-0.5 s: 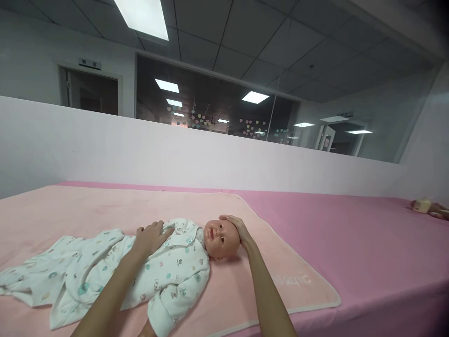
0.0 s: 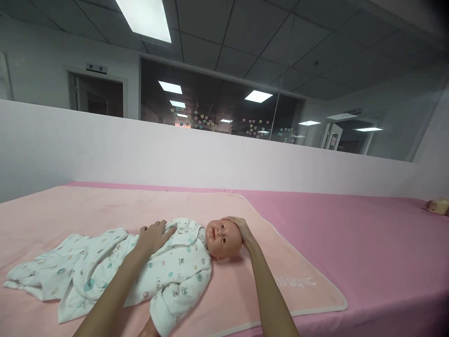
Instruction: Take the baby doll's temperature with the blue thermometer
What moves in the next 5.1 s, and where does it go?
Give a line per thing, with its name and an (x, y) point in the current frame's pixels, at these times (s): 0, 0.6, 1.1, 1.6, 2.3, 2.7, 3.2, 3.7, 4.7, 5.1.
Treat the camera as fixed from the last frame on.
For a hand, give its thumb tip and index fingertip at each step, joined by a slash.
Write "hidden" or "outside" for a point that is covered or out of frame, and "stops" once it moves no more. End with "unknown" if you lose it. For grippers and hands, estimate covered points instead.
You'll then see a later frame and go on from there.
left hand: (175, 227)/(167, 233) (175, 227)/(167, 233) (175, 227)/(167, 233) (175, 227)/(167, 233) (175, 227)/(168, 232) (175, 227)/(168, 232) (175, 227)/(168, 232) (175, 227)/(168, 232) (191, 227)/(194, 228) (182, 216)/(181, 228)
right hand: (229, 217)/(223, 220) (229, 216)/(228, 207) (229, 216)/(222, 219) (229, 216)/(225, 213) (229, 216)/(226, 212) (229, 216)/(226, 210) (229, 217)/(224, 221) (229, 216)/(225, 215) (204, 230)/(203, 237) (190, 230)/(186, 232)

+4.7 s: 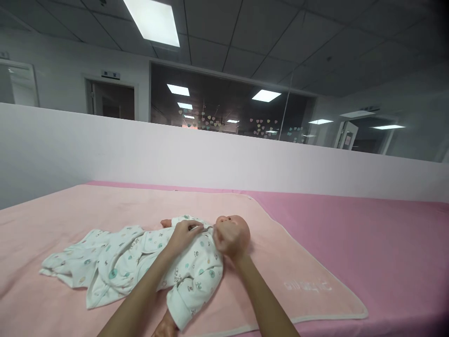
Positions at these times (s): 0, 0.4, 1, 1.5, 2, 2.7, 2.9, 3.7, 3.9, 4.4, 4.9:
blue-tipped thermometer: hidden hidden hidden hidden (217, 210) (202, 215) (200, 217) (235, 244) (259, 281) (252, 278) (255, 280)
doll's white patterned onesie: (140, 258) (139, 258) (139, 259) (140, 259) (137, 259) (137, 259) (137, 259) (137, 259) (137, 259) (137, 259) (131, 254)
left hand: (203, 226)/(205, 227) (194, 215)/(192, 227) (195, 215)/(192, 226) (195, 215)/(193, 225) (204, 227)/(206, 225) (185, 212)/(187, 212) (184, 212)/(183, 219) (193, 216)/(195, 212) (206, 232)/(208, 220) (203, 230)/(205, 234) (200, 224)/(204, 228)
right hand: (215, 229)/(214, 236) (201, 228)/(197, 231) (205, 227)/(201, 230) (208, 227)/(203, 227) (238, 208)/(233, 210) (222, 214)/(218, 216) (221, 215)/(216, 220) (256, 243)/(254, 247) (268, 283)/(272, 288) (258, 275)/(259, 277) (207, 234)/(202, 228)

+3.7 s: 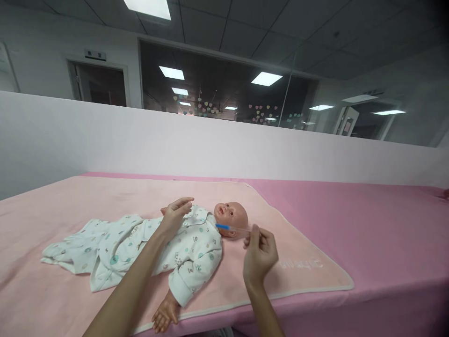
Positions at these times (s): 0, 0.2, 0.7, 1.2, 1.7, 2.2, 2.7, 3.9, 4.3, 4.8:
blue-tipped thermometer: (234, 229) (257, 263) (251, 260) stops
left hand: (191, 204)/(193, 200) (205, 219)/(207, 208) (203, 218)/(205, 221) (199, 212)/(203, 216) (202, 214)/(206, 214) (204, 218)/(209, 216) (200, 219)/(208, 218) (201, 219)/(204, 216) (191, 211)/(194, 207) (180, 212)/(182, 213)
right hand: (255, 228)/(252, 232) (266, 264)/(269, 268) (256, 257)/(257, 259) (207, 221)/(201, 216) (208, 220)/(201, 215) (207, 220)/(203, 213) (208, 222)/(205, 213) (210, 222)/(203, 223) (208, 225)/(201, 222) (194, 225)/(190, 225)

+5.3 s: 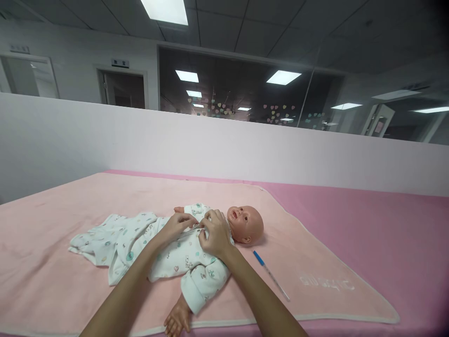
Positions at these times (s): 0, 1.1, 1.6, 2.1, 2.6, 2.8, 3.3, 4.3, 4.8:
doll's white patterned onesie: (146, 242) (146, 242) (146, 243) (147, 241) (145, 242) (144, 242) (144, 241) (159, 257) (157, 256)
left hand: (198, 221)/(196, 229) (199, 229)/(200, 228) (198, 229)/(201, 229) (199, 230)/(200, 232) (199, 227)/(201, 231) (198, 230)/(199, 231) (196, 225)/(200, 223) (181, 239)/(184, 235) (175, 238)/(182, 224)
right hand: (204, 232)/(202, 230) (203, 228)/(201, 227) (203, 228)/(201, 228) (204, 228)/(201, 229) (205, 227)/(201, 228) (205, 227)/(201, 228) (203, 228)/(200, 226) (192, 231)/(192, 234) (194, 230)/(193, 233)

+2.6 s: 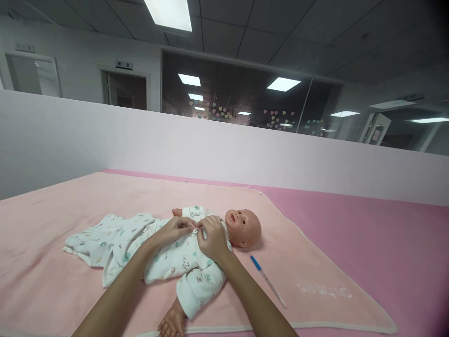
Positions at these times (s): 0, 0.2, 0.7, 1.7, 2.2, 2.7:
doll's white patterned onesie: (142, 242) (141, 243) (141, 242) (155, 258) stops
left hand: (196, 229)/(198, 234) (195, 232)/(197, 233) (193, 227)/(198, 225) (178, 241)/(181, 236) (172, 239)/(180, 226) (176, 237)/(178, 239)
right hand: (202, 229)/(199, 230) (202, 229)/(199, 231) (201, 230)/(197, 228) (189, 233)/(189, 236) (192, 232)/(191, 235) (192, 231)/(191, 235)

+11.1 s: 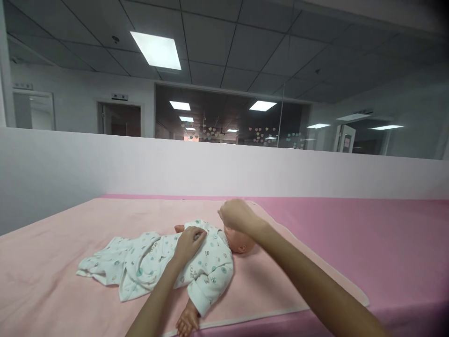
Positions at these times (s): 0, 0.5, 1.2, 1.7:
blue-tipped thermometer: (209, 226) (217, 248) (258, 270) (260, 274)
left hand: (205, 232)/(206, 236) (203, 232)/(205, 236) (216, 236)/(218, 237) (210, 233)/(213, 235)
right hand: (221, 190)/(221, 209) (225, 227)/(228, 247) (264, 267)/(254, 275) (216, 230)/(208, 230)

